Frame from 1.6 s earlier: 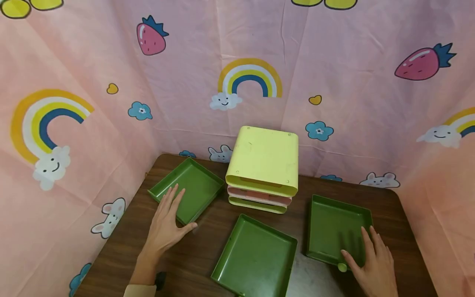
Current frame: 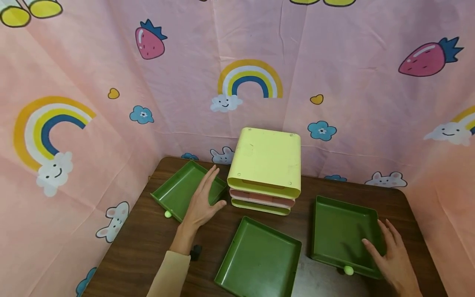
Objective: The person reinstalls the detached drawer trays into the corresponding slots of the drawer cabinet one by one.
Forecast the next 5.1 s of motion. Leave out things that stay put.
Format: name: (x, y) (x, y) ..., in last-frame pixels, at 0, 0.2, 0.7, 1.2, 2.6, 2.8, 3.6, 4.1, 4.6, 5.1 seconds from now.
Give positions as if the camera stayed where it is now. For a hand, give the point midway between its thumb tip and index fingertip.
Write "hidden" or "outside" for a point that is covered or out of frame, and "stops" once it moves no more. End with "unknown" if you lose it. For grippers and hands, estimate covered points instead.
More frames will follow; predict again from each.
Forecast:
green drawer tray with knob: (347, 236) (347, 236) (347, 236) (347, 236) (343, 244) (341, 244) (335, 248) (326, 250) (315, 247) (300, 245)
left hand: (213, 185) (215, 182) (223, 171) (225, 166) stops
right hand: (365, 228) (366, 229) (368, 229) (366, 233) (365, 242) (365, 241) (364, 250) (360, 253) (348, 249) (332, 244)

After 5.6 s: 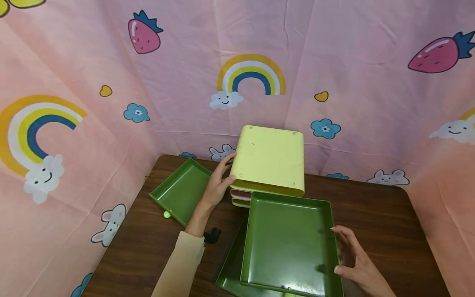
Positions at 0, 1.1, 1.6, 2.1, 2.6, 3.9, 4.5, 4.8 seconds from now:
green drawer tray with knob: (290, 244) (266, 239) (264, 231) (265, 224) (265, 222) (266, 213) stops
right hand: (322, 242) (298, 237) (296, 230) (294, 223) (295, 220) (294, 208) (295, 216) (295, 218)

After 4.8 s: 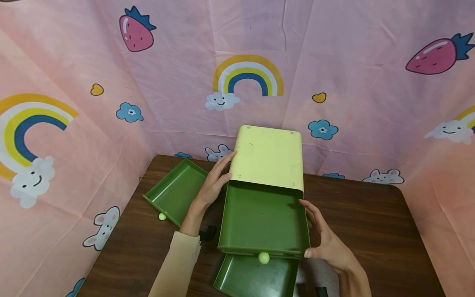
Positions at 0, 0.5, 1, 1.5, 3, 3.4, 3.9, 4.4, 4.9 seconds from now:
green drawer tray with knob: (264, 217) (263, 215) (265, 218) (267, 217) (263, 208) (264, 207) (264, 202) stops
right hand: (293, 220) (290, 218) (289, 210) (287, 212) (288, 212) (289, 212) (288, 208) stops

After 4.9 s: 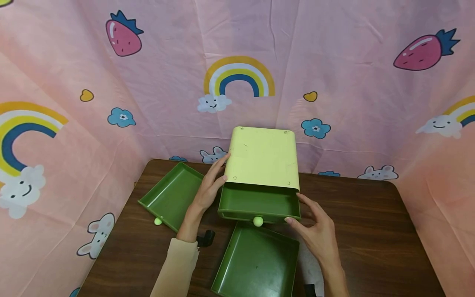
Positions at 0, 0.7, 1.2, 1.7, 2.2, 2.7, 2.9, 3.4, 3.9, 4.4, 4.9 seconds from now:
green drawer tray with knob: (260, 200) (260, 198) (260, 197) (260, 195) (260, 194) (260, 192) stops
right hand: (283, 206) (289, 200) (286, 198) (285, 192) (285, 191) (284, 184) stops

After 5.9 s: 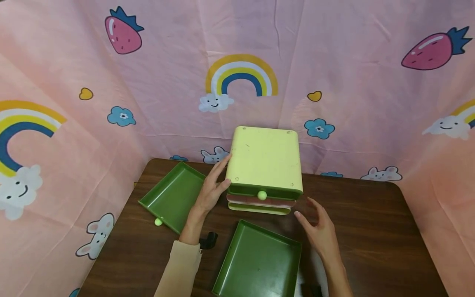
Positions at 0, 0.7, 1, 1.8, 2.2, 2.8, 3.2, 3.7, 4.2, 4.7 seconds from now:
right hand: (294, 204) (292, 227) (291, 232) (287, 250) (286, 257) (286, 262) (285, 263) (283, 261) (285, 256) (286, 249)

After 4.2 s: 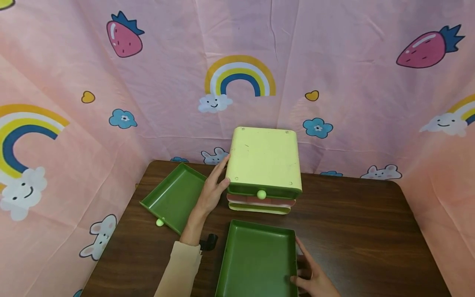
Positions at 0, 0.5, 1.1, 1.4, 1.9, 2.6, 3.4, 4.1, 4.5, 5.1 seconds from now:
green drawer tray with knob: (258, 264) (259, 256) (260, 250) (261, 245) (260, 242) (259, 236) (258, 232) (260, 230) (259, 229) (258, 226)
right hand: (285, 255) (286, 247) (287, 243) (287, 239) (286, 232) (284, 226) (284, 222) (281, 224) (282, 221) (281, 217)

